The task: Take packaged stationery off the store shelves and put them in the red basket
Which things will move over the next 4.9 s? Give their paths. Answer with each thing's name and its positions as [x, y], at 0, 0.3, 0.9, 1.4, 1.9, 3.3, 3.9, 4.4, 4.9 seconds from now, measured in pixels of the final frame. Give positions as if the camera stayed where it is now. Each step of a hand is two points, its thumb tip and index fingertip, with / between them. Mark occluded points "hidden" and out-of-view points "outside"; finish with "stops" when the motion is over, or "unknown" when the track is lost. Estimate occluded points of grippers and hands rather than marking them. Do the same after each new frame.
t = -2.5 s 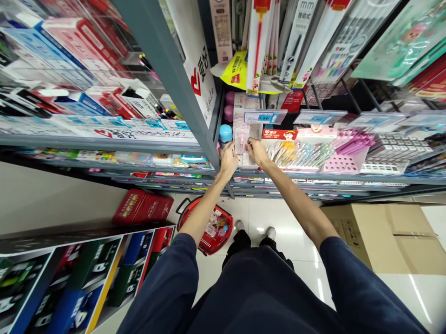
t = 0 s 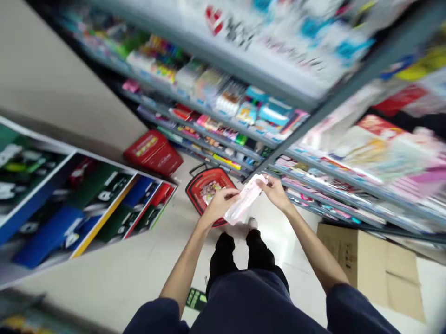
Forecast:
pink pen in clear packet: [245, 199] [344, 191] [426, 226] [367, 245] [365, 251] outside outside outside outside
left hand: [241, 197]/[242, 195] [339, 192]/[329, 185] [434, 231]/[404, 218] [371, 247]/[353, 239] [368, 253]/[352, 246] unknown
right hand: [255, 181]/[256, 184] [362, 210]/[346, 206] outside/[422, 236] [388, 252]/[365, 250] [385, 259]/[365, 257] outside outside outside outside

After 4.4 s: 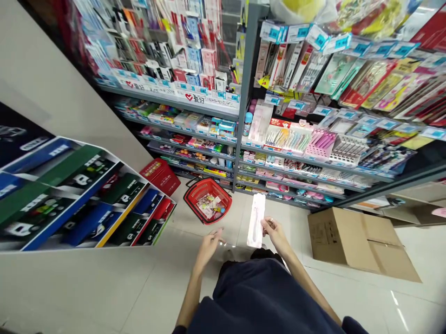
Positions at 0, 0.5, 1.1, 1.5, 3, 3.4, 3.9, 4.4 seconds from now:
pink pen in clear packet: [256, 220] [259, 194] [249, 163] [244, 157] [269, 145] [268, 141] [266, 136] [265, 129]
left hand: [221, 233]/[225, 240] [246, 195]/[252, 203] [247, 167]/[248, 169] [239, 158]/[241, 161] [266, 143]/[264, 146] [266, 139]/[266, 142] [263, 137]/[263, 140] [262, 126]/[263, 126]
right hand: [263, 220]/[262, 225] [265, 195]/[263, 200] [253, 165]/[252, 170] [246, 158]/[247, 164] [273, 142]/[271, 146] [273, 137]/[272, 141] [271, 129]/[271, 134] [267, 123]/[270, 126]

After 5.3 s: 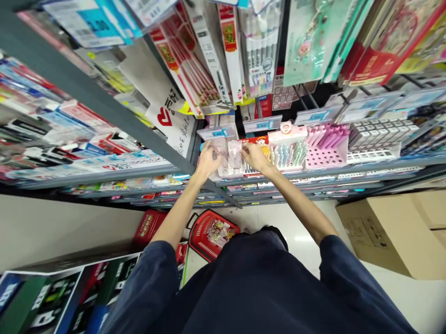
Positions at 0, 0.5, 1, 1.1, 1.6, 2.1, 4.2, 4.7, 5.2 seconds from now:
left hand: [218, 157]/[220, 153] [222, 155]/[218, 143] [220, 154]/[218, 145] [220, 153]/[218, 147] [222, 150]/[216, 144] [220, 150]/[220, 145] unknown
right hand: [239, 151]/[240, 155] [242, 148]/[242, 151] [240, 148]/[242, 153] [241, 148]/[242, 152] [242, 149]/[244, 153] [241, 151]/[242, 153] [248, 158]/[250, 162] [245, 161]/[248, 166] [248, 163]/[250, 168]

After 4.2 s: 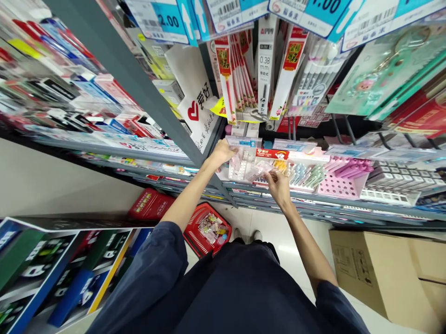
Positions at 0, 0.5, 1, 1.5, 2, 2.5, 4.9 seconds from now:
pink pen in clear packet: [257, 172] [255, 172] [257, 175] [255, 180] [254, 183] [257, 183] [253, 178]
bunch of pale pink pen packets: hidden [235, 158] [237, 155] [244, 152] stops
right hand: [265, 172]/[265, 176] [262, 174]/[262, 179] [264, 178]/[264, 181] [263, 182]/[264, 186] [261, 184]/[262, 186] [264, 184]/[264, 186] [259, 179]/[259, 183]

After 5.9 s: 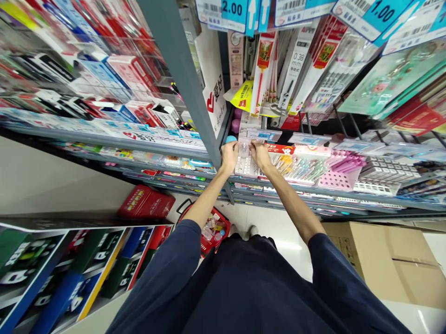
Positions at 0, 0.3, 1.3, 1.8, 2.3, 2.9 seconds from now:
pink pen in clear packet: hidden hidden hidden [194, 238] [197, 240] [200, 213]
left hand: [239, 143]/[242, 143] [237, 144]/[240, 146] [215, 266]/[216, 272] [199, 265]/[204, 266] [189, 264]/[195, 265] [188, 228]/[195, 225]

